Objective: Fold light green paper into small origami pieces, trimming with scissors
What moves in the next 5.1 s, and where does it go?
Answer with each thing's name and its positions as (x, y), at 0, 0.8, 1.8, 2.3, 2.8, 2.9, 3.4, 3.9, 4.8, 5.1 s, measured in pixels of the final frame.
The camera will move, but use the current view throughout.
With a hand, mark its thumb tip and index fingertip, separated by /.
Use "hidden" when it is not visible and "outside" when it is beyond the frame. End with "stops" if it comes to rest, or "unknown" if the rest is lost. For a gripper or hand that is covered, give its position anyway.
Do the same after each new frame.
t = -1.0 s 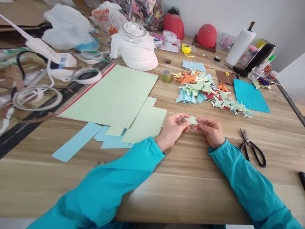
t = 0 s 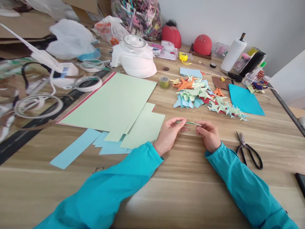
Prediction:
light green paper airplane: (191, 123) (192, 124) (195, 123) (198, 123) (202, 122) (202, 121) (207, 123) (205, 125) (204, 128) (203, 128)
left hand: (188, 121)/(186, 120) (188, 121)/(186, 121) (188, 124)/(188, 120) (190, 124)/(191, 122) (193, 131)/(196, 126) (193, 132)/(198, 129) (188, 126)/(191, 125) stops
right hand: (197, 128)/(196, 123) (197, 126)/(197, 121) (193, 126)/(191, 127) (194, 127)/(194, 130) (195, 127)/(195, 128) (195, 128)/(195, 128) (208, 128)/(206, 124) (208, 130)/(205, 128) (206, 134)/(201, 130) (205, 133)/(201, 129)

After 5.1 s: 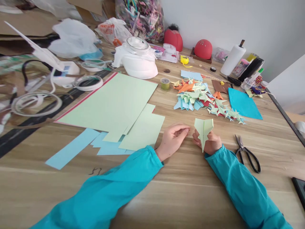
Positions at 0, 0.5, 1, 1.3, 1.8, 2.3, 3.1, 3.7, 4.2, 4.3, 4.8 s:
light green paper airplane: (203, 130) (201, 127) (193, 126) (193, 125) (192, 123) (191, 96) stops
light green paper sheet: (144, 131) (144, 131) (144, 131) (144, 131) (144, 131) (144, 131) (139, 127) (148, 132) (178, 111) (190, 131) (192, 137)
left hand: (190, 130)/(192, 130) (190, 129)/(192, 127) (182, 124)/(183, 118) (181, 124)/(182, 123) (180, 120)/(176, 112) (182, 122)/(181, 119) (173, 128)/(172, 126) (163, 136)/(167, 138) (173, 122)/(176, 123) (186, 123)/(188, 126) (183, 127)/(183, 128)
right hand: (205, 136)/(200, 131) (196, 131)/(198, 131) (193, 133)/(197, 136) (197, 130)/(198, 133) (196, 131)/(198, 133) (192, 104)/(194, 106) (207, 130)/(207, 137) (206, 131)/(207, 138) (207, 131)/(206, 135) (216, 130)/(207, 128) (208, 134)/(210, 123)

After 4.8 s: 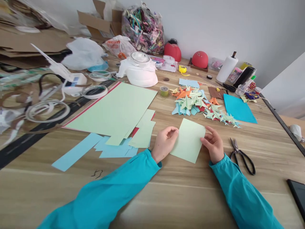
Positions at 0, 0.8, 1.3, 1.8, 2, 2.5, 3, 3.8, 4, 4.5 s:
light green paper sheet: (189, 140) (190, 132) (194, 139) (194, 140) (194, 141) (194, 140) (192, 143) (194, 145) stops
left hand: (180, 131)/(180, 132) (183, 137)/(184, 132) (180, 144)/(186, 144) (183, 147)/(187, 143) (193, 161)/(193, 147) (195, 164)/(193, 148) (195, 166)/(192, 149) (194, 166)/(193, 149) (193, 160)/(193, 146) (193, 160)/(193, 146)
right hand: (203, 137)/(206, 127) (191, 151)/(186, 141) (197, 150)/(192, 147) (199, 143)/(198, 149) (199, 140)/(199, 146) (200, 143)/(198, 137) (196, 150)/(194, 140) (198, 150)/(197, 142) (200, 148)/(199, 141) (200, 148)/(199, 141)

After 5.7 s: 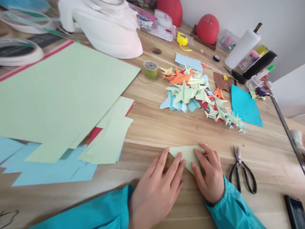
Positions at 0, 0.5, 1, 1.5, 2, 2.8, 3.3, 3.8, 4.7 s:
left hand: (184, 182)/(185, 162) (184, 182)/(186, 161) (185, 181)/(186, 162) (184, 181)/(181, 159) (185, 181)/(180, 158) (185, 182)/(181, 157) (185, 181)/(181, 157) (185, 181)/(181, 158) (185, 181)/(184, 159)
right hand: (195, 164)/(194, 151) (195, 164)/(193, 151) (194, 163)/(194, 149) (194, 163)/(194, 149) (194, 163)/(194, 149) (192, 166)/(193, 149) (191, 166)/(193, 149) stops

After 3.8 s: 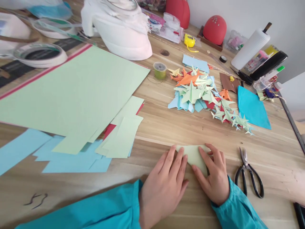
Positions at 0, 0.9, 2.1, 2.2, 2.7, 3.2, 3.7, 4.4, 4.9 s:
left hand: (190, 180)/(187, 157) (191, 179)/(189, 158) (192, 183)/(182, 153) (191, 182)/(181, 152) (191, 181)/(182, 153) (191, 181)/(182, 150) (190, 183)/(183, 151) (201, 198)/(196, 163) (206, 217)/(201, 180)

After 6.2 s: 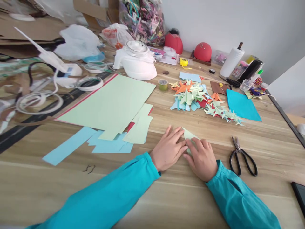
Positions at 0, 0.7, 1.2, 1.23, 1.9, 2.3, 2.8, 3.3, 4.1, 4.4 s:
light green paper sheet: (189, 138) (188, 141) (188, 136) (188, 137) (194, 148) (191, 147) (189, 137) (191, 138) (189, 141) (188, 140)
left hand: (186, 146)/(188, 141) (186, 135)/(189, 127) (187, 136)/(187, 124) (187, 135)/(187, 123) (187, 136)/(188, 123) (186, 137)/(187, 125) (190, 149)/(188, 140) (195, 153)/(191, 137) (187, 132)/(186, 122) (184, 134)/(187, 129)
right hand: (185, 154)/(186, 140) (177, 150)/(185, 134) (177, 147)/(184, 136) (177, 148)/(184, 137) (179, 176)/(185, 163) (190, 155)/(189, 152) (188, 151)/(185, 142) (186, 154)/(183, 147) (182, 157)/(183, 144) (182, 156)/(183, 144)

